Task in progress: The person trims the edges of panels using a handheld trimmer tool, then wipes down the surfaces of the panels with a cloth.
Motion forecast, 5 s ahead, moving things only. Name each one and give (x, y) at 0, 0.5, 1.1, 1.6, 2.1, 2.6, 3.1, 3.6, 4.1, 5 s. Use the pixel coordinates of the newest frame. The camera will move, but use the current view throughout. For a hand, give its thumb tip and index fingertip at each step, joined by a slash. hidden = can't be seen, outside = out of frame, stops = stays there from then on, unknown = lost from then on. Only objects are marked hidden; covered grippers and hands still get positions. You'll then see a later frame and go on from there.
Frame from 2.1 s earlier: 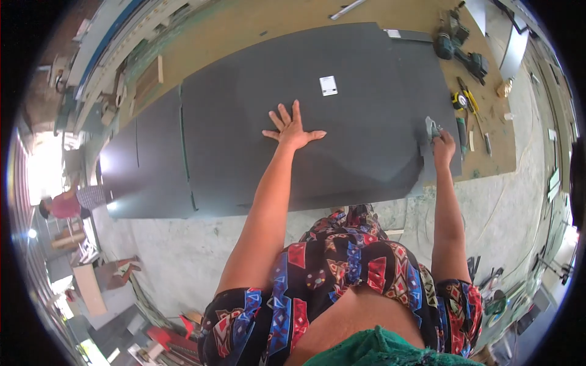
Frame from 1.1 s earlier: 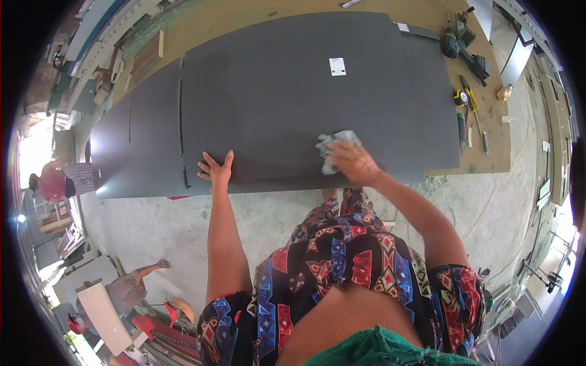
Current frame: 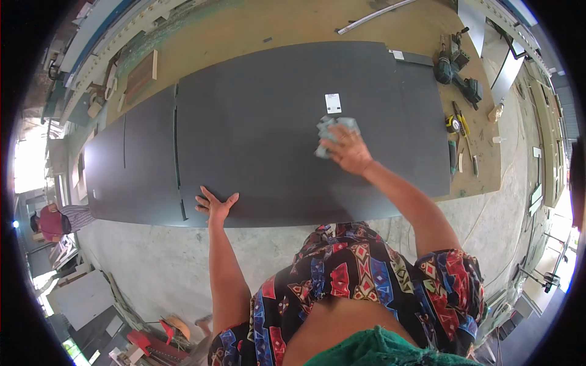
light blue-grey wiping cloth: (336, 135) (366, 61) (288, 69) (248, 101) (214, 232) (218, 100) (198, 108) (313, 145) (301, 186) (415, 146)
left hand: (238, 195)/(201, 188) (237, 208)/(198, 201) (238, 212)/(198, 204) (254, 208)/(213, 200) (192, 220)/(180, 216) (197, 231)/(169, 215) unknown
right hand: (332, 154)/(323, 142) (353, 66)/(357, 52) (277, 80)/(276, 65) (241, 116)/(238, 100) (225, 252)/(210, 252) (214, 116)/(209, 98) (198, 121)/(191, 106) (305, 165)/(299, 146) (306, 202)/(294, 192) (407, 146)/(413, 138)

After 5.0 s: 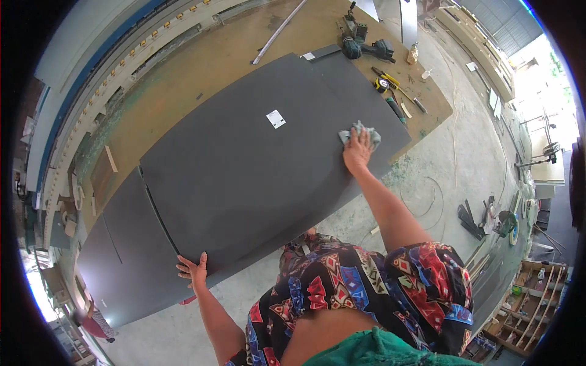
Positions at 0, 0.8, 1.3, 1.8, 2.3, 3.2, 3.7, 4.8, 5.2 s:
light blue-grey wiping cloth: (360, 137) (218, 168) (163, 212) (146, 271) (123, 174) (139, 292) (145, 189) (186, 267) (163, 260)
left hand: (205, 253)/(178, 257) (187, 265)/(163, 268) (173, 278)/(161, 275) (155, 295)/(147, 304) (165, 299)/(153, 304) (173, 301)/(151, 305) (179, 292)/(154, 296) (168, 282)/(156, 290) (161, 298)/(156, 298)
right hand: (350, 141)/(355, 129) (220, 182)/(210, 169) (173, 222)/(160, 218) (158, 281)/(151, 280) (123, 188)/(116, 177) (150, 300)/(142, 297) (147, 208)/(137, 198) (201, 272)/(185, 275) (176, 266)/(160, 266)

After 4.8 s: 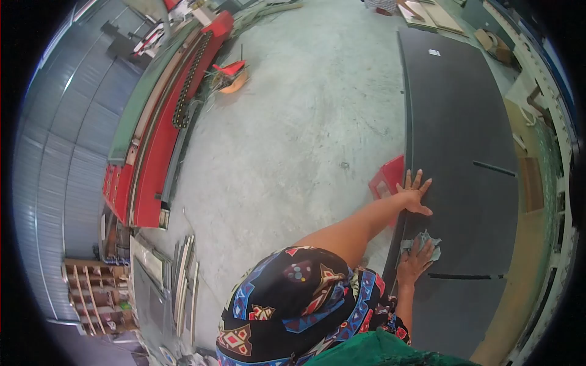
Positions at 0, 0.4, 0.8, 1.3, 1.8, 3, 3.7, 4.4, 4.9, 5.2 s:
light blue-grey wiping cloth: (422, 247) (444, 244) (446, 190) (425, 150) (512, 224) (401, 166) (527, 212) (411, 165) (480, 190) (472, 258)
left hand: (428, 217)/(428, 179) (431, 228)/(430, 192) (418, 187)/(417, 164) (423, 153)/(423, 124) unknown
right hand: (407, 253)/(418, 237) (430, 244)/(443, 231) (433, 190)/(446, 178) (414, 156)/(415, 146) (508, 226)/(514, 219) (400, 180)/(396, 171) (522, 207)/(529, 204) (400, 177)/(401, 164) (471, 191)/(481, 185) (461, 243)/(474, 246)

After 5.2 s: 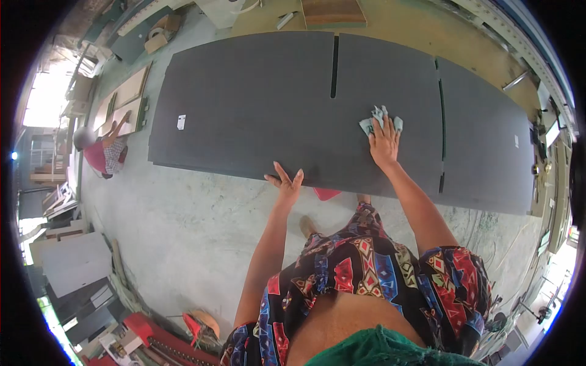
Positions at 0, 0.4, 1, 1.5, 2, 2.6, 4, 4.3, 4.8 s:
light blue-grey wiping cloth: (380, 124) (314, 148) (307, 169) (280, 129) (334, 147) (418, 131) (448, 175) (456, 178) (322, 130)
left hand: (292, 177)/(263, 171) (283, 227)/(280, 227) (200, 187)/(219, 160) (279, 189)/(284, 186) (208, 176)/(221, 158) (265, 164)/(242, 147) (249, 168)/(228, 148) (245, 172)/(227, 151) (243, 181)/(232, 153)
right hand: (364, 139)/(368, 122) (318, 165)/(308, 159) (302, 172)/(303, 171) (275, 127)/(278, 125) (345, 148)/(342, 142) (412, 136)/(425, 130) (432, 185)/(439, 176) (450, 179)/(455, 174) (317, 149)/(320, 134)

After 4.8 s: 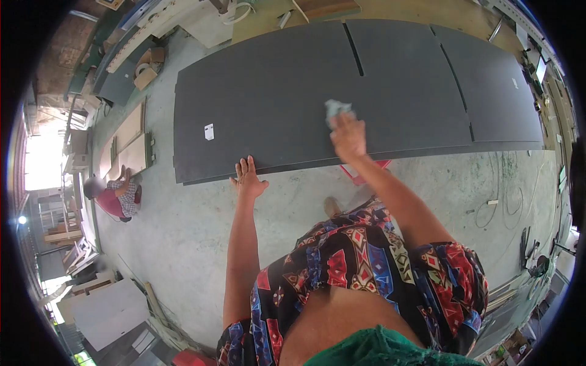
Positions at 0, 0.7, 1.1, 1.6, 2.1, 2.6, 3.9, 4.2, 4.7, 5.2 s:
light blue-grey wiping cloth: (338, 113) (361, 101) (329, 75) (243, 182) (334, 54) (235, 149) (233, 92) (326, 24) (269, 56) (201, 176)
left hand: (266, 184)/(248, 156) (264, 189)/(250, 158) (263, 189)/(248, 159) (223, 172)/(197, 163) (242, 170)/(209, 174) (254, 179)/(215, 175) (263, 196)/(218, 192) (261, 193)/(217, 191) (272, 184)/(227, 183) (238, 216)/(210, 208)
right hand: (336, 134)/(336, 118) (364, 108)/(368, 93) (323, 89)/(331, 74) (252, 179)/(242, 182) (335, 61)/(335, 50) (245, 153)/(238, 154) (242, 86)/(234, 86) (334, 30)/(330, 21) (278, 63)/(278, 54) (212, 182)/(202, 180)

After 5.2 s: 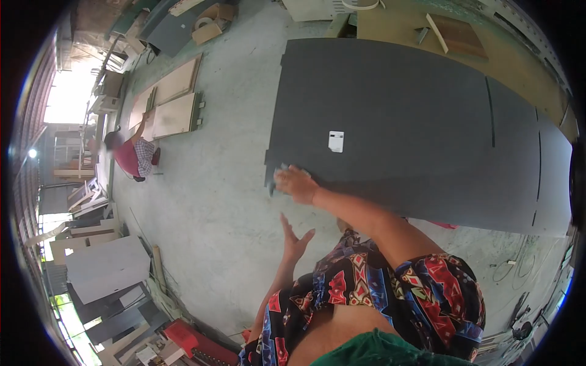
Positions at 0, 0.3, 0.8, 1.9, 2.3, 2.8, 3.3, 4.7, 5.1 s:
light blue-grey wiping cloth: (277, 178) (298, 144) (308, 150) (295, 179) (334, 138) (410, 109) (270, 192) (321, 61) (421, 66)
left hand: (314, 234)/(280, 215) (276, 256)/(254, 246) (279, 256)/(264, 250) (282, 250)/(272, 243) (280, 245)/(273, 239) (267, 183)/(265, 178) unknown
right hand: (290, 188)/(277, 183) (314, 147)/(305, 144) (317, 162)/(313, 150) (310, 190)/(302, 185) (352, 148)/(347, 138) (397, 119)/(407, 109) (274, 200)/(265, 199) (336, 73)/(331, 64) (410, 70)/(420, 65)

